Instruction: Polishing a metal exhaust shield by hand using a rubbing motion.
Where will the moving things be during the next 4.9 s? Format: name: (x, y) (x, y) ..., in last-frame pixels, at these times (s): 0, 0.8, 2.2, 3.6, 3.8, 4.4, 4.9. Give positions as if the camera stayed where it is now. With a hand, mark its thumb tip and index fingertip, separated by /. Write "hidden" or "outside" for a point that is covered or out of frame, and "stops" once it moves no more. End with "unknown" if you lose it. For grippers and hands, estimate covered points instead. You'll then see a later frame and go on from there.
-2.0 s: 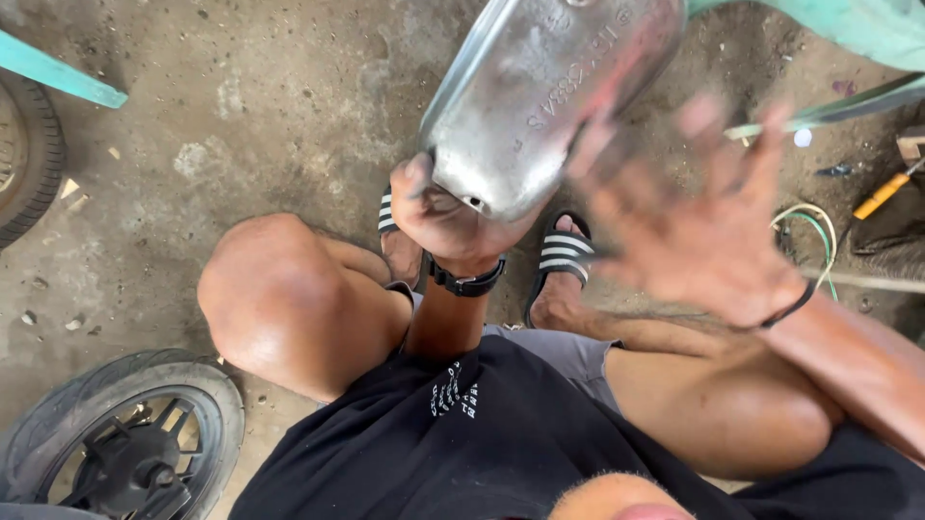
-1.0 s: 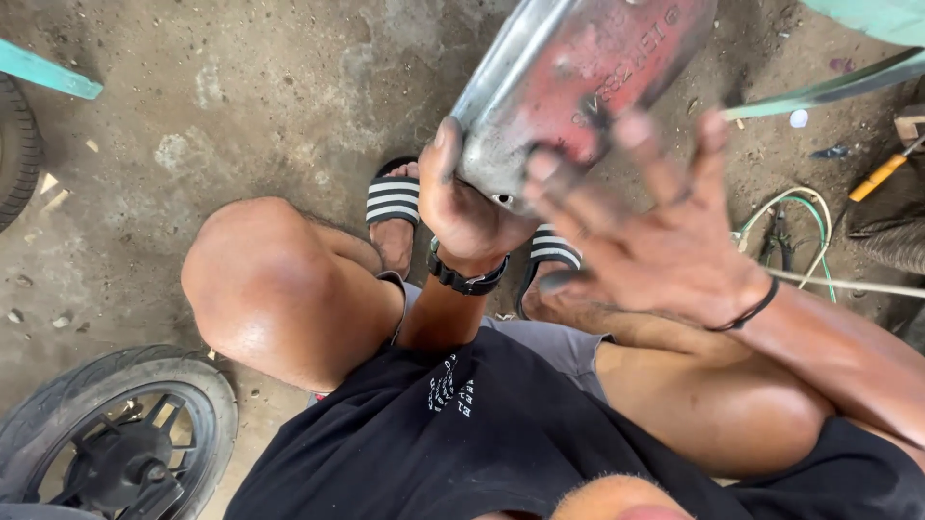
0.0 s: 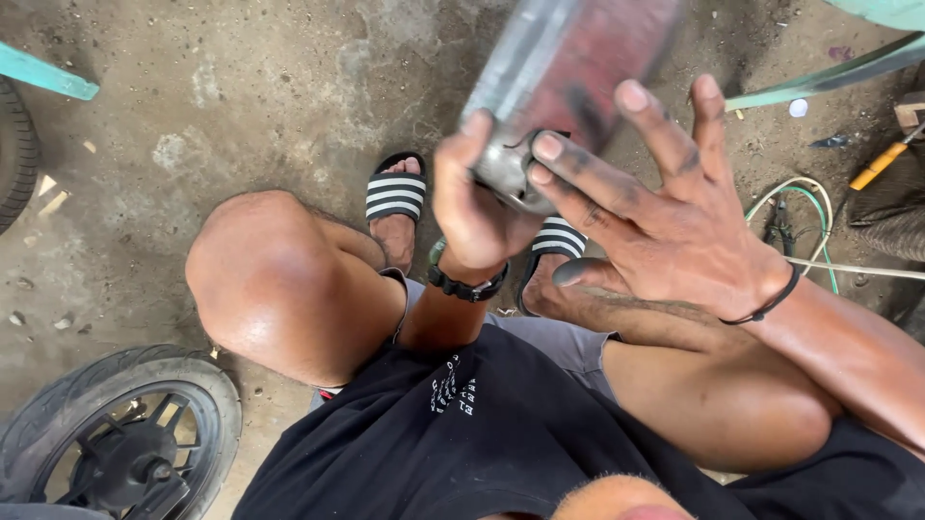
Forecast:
metal exhaust shield: (578, 69) (554, 72) (518, 45) (510, 49) (519, 47) (507, 56) (526, 54)
small dark sandpaper piece: (541, 147) (531, 160) (621, 108) (616, 152) (624, 112) (550, 170) (551, 156)
left hand: (473, 114)/(554, 91) (455, 125)/(536, 117) (514, 100)/(524, 47) (530, 107)/(520, 59) (534, 104)/(536, 69) (505, 98)/(516, 71) (519, 96)/(527, 72)
right hand: (556, 293)/(526, 166) (551, 311)/(517, 185) (614, 169)/(621, 92) (617, 180)/(623, 143) (612, 161)/(654, 86) (552, 202)/(539, 186) (563, 182)/(550, 157)

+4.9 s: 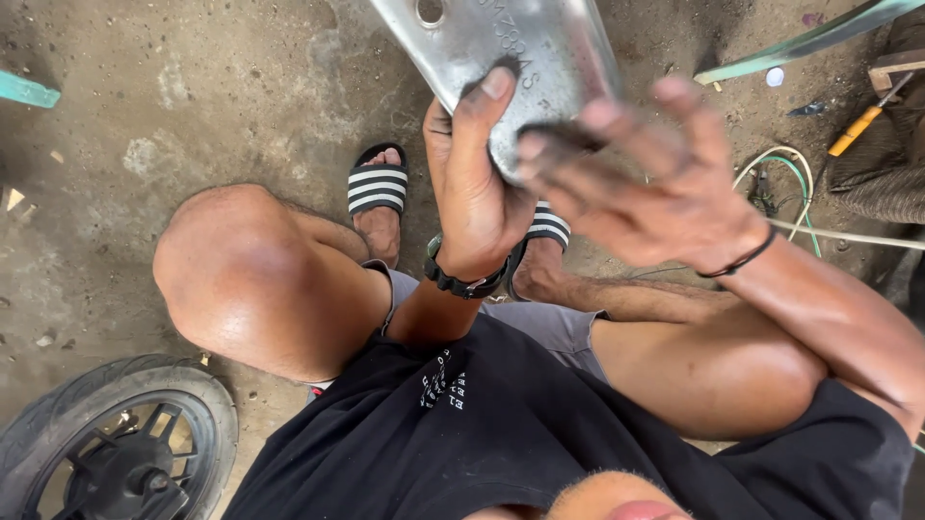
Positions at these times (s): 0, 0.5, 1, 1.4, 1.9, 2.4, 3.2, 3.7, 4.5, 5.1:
metal exhaust shield: (503, 36) (502, 41) (521, 34) (501, 36) (479, 35) (474, 41) (447, 37) (457, 24) (470, 21) (488, 22)
small dark sandpaper piece: (535, 142) (576, 122) (585, 131) (564, 140) (586, 77) (565, 100) (552, 105) (542, 96) (546, 90) (529, 128)
left hand: (498, 79)/(505, 55) (500, 80)/(504, 53) (522, 81)/(525, 56) (501, 78)/(510, 53) (470, 68)/(482, 41) (461, 68)/(471, 29) (439, 72)/(445, 29) (461, 75)/(458, 21) (480, 78)/(472, 30) (495, 83)/(495, 50)
right hand: (549, 168)/(534, 142) (576, 152)/(572, 130) (597, 132)/(604, 97) (562, 137)/(559, 131) (569, 220)/(550, 116) (555, 208)/(524, 146) (528, 175)/(510, 141) (545, 185)/(510, 136) (546, 205)/(525, 132) (547, 226)/(518, 135)

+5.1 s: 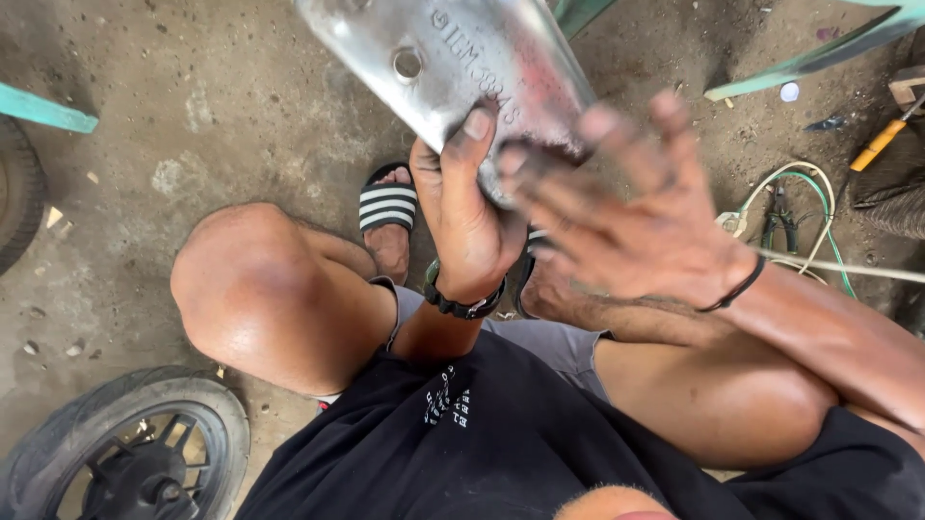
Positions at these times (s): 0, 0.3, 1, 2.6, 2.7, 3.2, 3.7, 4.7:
metal exhaust shield: (470, 61) (450, 52) outside outside outside outside outside outside
small dark sandpaper piece: (517, 156) (507, 164) (644, 79) (883, 24) (876, 25) (849, 33) (830, 34) outside
left hand: (477, 118)/(478, 86) (464, 116)/(463, 55) (603, 17)/outside (902, 3)/outside (883, 8)/outside outside (862, 1)/outside outside
right hand: (538, 249)/(507, 162) (534, 216)/(503, 168) (629, 149)/(619, 114) (913, 97)/(851, 61) outside/(888, 55) unknown

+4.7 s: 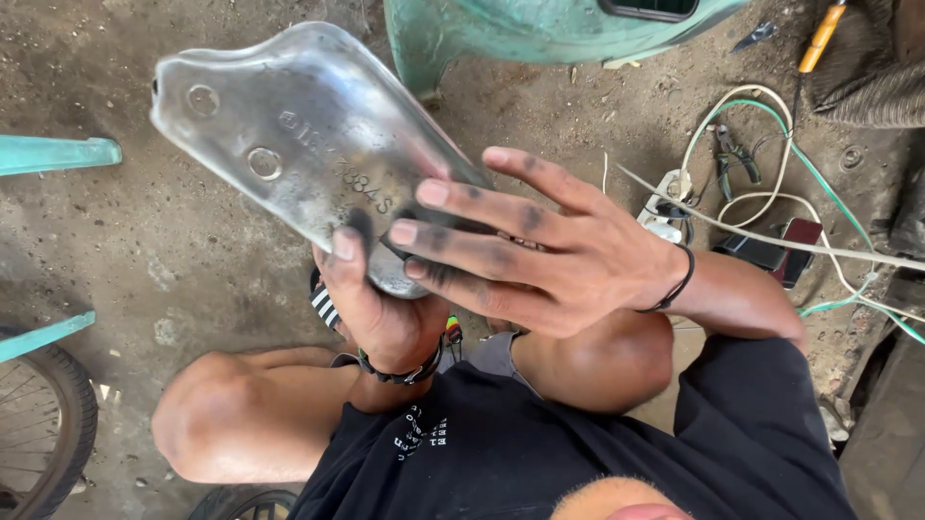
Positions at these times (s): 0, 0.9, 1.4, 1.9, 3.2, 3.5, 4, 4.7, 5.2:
metal exhaust shield: (318, 156) (245, 403) (255, 431) (238, 452) (225, 451) (226, 451) (211, 470) (206, 477) (206, 479)
small dark sandpaper piece: (405, 243) (340, 469) (349, 441) (356, 447) (312, 427) (326, 428) (321, 446) (319, 431) (321, 432)
left hand: (349, 237)/(356, 170) (231, 471)/(264, 381) (214, 461)/(250, 385) (221, 489)/(230, 399) (217, 500)/(218, 400) (207, 488)/(202, 418) (191, 500)/(174, 444) (195, 512)/(174, 434) (200, 506)/(179, 437)
right hand: (464, 284)/(412, 270) (390, 495)/(340, 485) (400, 505)/(342, 451) (390, 454)/(350, 460) (387, 502)/(317, 461) (387, 489)/(328, 450) (378, 504)/(326, 454) (377, 477)/(322, 458) (380, 477)/(324, 458)

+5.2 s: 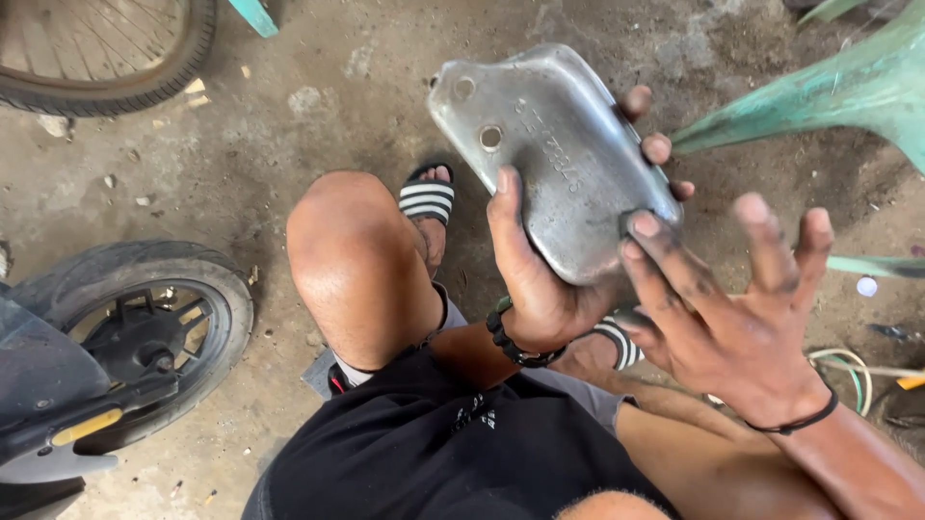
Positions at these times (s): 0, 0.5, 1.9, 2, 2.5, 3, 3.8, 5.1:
metal exhaust shield: (554, 156) (554, 156) (582, 158) (590, 164) (600, 166) (610, 171) (592, 155) (669, 127)
small dark sandpaper piece: (636, 228) (627, 235) (582, 257) (647, 211) (648, 214) (658, 209) (642, 245) (677, 189)
left hand: (504, 174)/(611, 96) (499, 170)/(606, 95) (494, 191)/(684, 117) (497, 192)/(670, 111) (554, 179)/(698, 132) (519, 184)/(637, 150) (487, 174)/(685, 138) (579, 112)/(656, 132)
right hand: (612, 319)/(600, 253) (594, 292)/(597, 265) (582, 366)/(588, 262) (596, 349)/(618, 248) (594, 349)/(622, 249) (619, 349)/(638, 235) (605, 378)/(633, 255) (662, 301)/(658, 223)

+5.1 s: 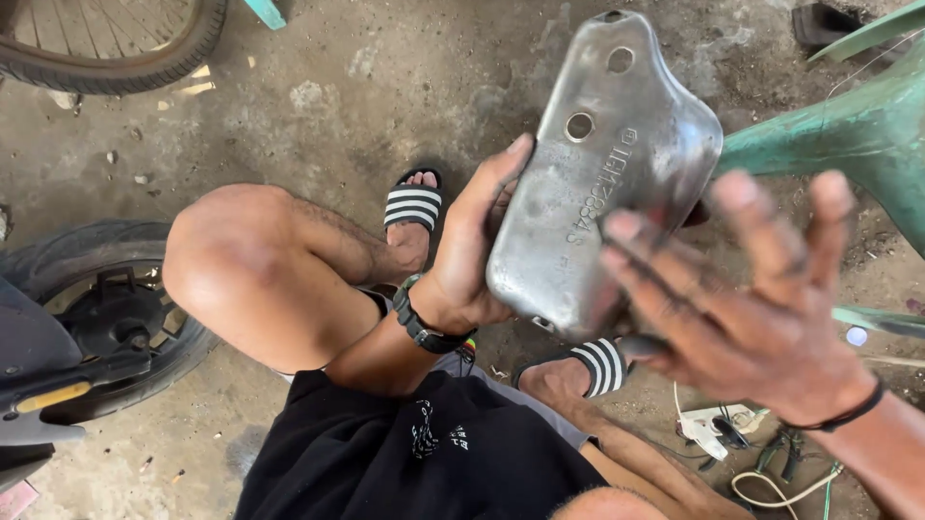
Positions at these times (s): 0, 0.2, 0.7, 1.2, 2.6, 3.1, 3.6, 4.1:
metal exhaust shield: (607, 170) (584, 191) (640, 185) (611, 207) (619, 185) (611, 186) (605, 187) (603, 186)
small dark sandpaper piece: (616, 231) (590, 266) (636, 216) (554, 275) (541, 280) (542, 282) (579, 251) (606, 225)
left hand: (520, 148)/(597, 173) (512, 165)/(563, 194) (466, 187)/(589, 192) (506, 206)/(560, 201) (532, 225)/(554, 206) (520, 229)/(540, 210) (519, 229)/(545, 202) (522, 231)/(541, 208)
right hand: (594, 341)/(593, 264) (577, 314)/(567, 292) (581, 320)/(627, 231) (543, 373)/(552, 279) (546, 372)/(542, 281) (542, 360)/(538, 281) (555, 362)/(562, 252) (565, 351)/(580, 242)

